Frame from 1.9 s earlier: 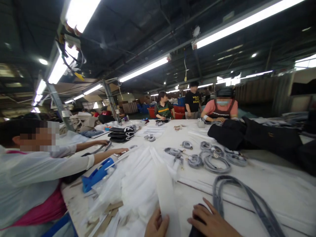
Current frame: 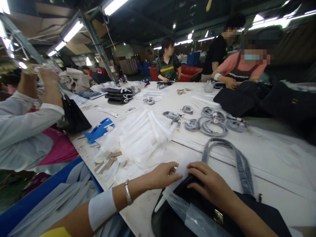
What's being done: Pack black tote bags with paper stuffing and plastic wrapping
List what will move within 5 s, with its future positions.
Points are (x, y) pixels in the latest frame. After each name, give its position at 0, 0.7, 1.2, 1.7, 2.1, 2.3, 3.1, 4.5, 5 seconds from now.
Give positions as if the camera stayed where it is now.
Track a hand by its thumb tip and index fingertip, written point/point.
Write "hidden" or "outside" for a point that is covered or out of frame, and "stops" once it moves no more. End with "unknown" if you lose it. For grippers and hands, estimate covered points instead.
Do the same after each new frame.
black tote bag: (220, 217) hidden hidden (213, 209) (209, 217) (206, 218) (199, 211) outside (216, 211)
white foam strip: (178, 176) hidden hidden (171, 184) (172, 204) (178, 203) (186, 196) (159, 190) (163, 173)

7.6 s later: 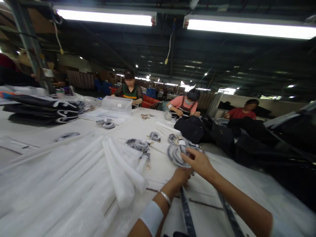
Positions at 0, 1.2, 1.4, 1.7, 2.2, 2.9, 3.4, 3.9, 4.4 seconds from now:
black tote bag: (212, 230) outside outside outside outside outside hidden hidden hidden
coiled plastic-wrapped strap: (180, 155) (209, 187) (209, 187) (212, 188) (217, 191) (211, 180) (224, 207) (236, 218) (247, 228)
left hand: (195, 169)/(193, 173) (207, 173)/(205, 176) (209, 175)/(208, 172) (212, 177)/(212, 174) (218, 183)/(222, 179) (231, 186)/(217, 174) outside/(251, 221) outside unknown
right hand: (182, 155)/(183, 156) (214, 179)/(210, 186) (212, 180)/(209, 186) (220, 181)/(212, 179) (228, 180)/(218, 179) (240, 183)/(230, 199) outside outside outside

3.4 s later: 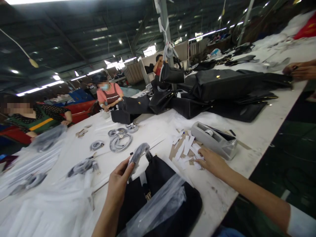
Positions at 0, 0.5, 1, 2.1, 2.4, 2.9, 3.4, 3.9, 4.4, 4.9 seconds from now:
black tote bag: (158, 201) (159, 223) (162, 232) (159, 170) (155, 200) (157, 235) (158, 236) (159, 234) (154, 232) (157, 213)
coiled plastic-wrapped strap: (139, 154) (139, 161) (140, 165) (146, 166) (144, 175) (142, 175) (145, 176) (145, 177) (145, 173) (148, 171)
small white paper strip: hidden (197, 155) (143, 173) (142, 182) (141, 184) (140, 185) (139, 182) (141, 187) (141, 185) (146, 181)
left hand: (134, 163)/(132, 157) (134, 170)/(134, 161) (135, 177)/(137, 166) unknown
right hand: (197, 158)/(198, 156) (200, 156)/(198, 157) (145, 173)/(143, 171) (143, 184)/(147, 184) (146, 189)/(143, 183) (140, 191)/(138, 183) (139, 193)/(139, 186) (140, 194)/(138, 188) (141, 193)/(140, 185) (219, 136)/(220, 138)

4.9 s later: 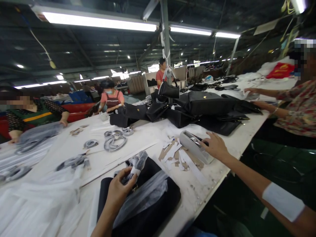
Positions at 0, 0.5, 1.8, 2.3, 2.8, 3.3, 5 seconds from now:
black tote bag: (141, 197) (141, 194) (140, 210) (141, 208) (141, 207) (142, 210) (139, 202)
coiled plastic-wrapped strap: (138, 163) (136, 161) (136, 162) (135, 164) (136, 164) (137, 163) (122, 154)
left hand: (136, 174)/(134, 170) (133, 172)/(131, 168) (132, 176)/(131, 169) (133, 177)/(131, 171) (134, 178)/(133, 171) (134, 176)/(134, 169) (110, 192)/(107, 180)
right hand: (199, 142)/(200, 144) (211, 134)/(208, 139) (131, 171)/(135, 177) (135, 174)/(137, 181) (138, 175)/(138, 172) (141, 173)/(137, 172) (162, 181)/(157, 168)

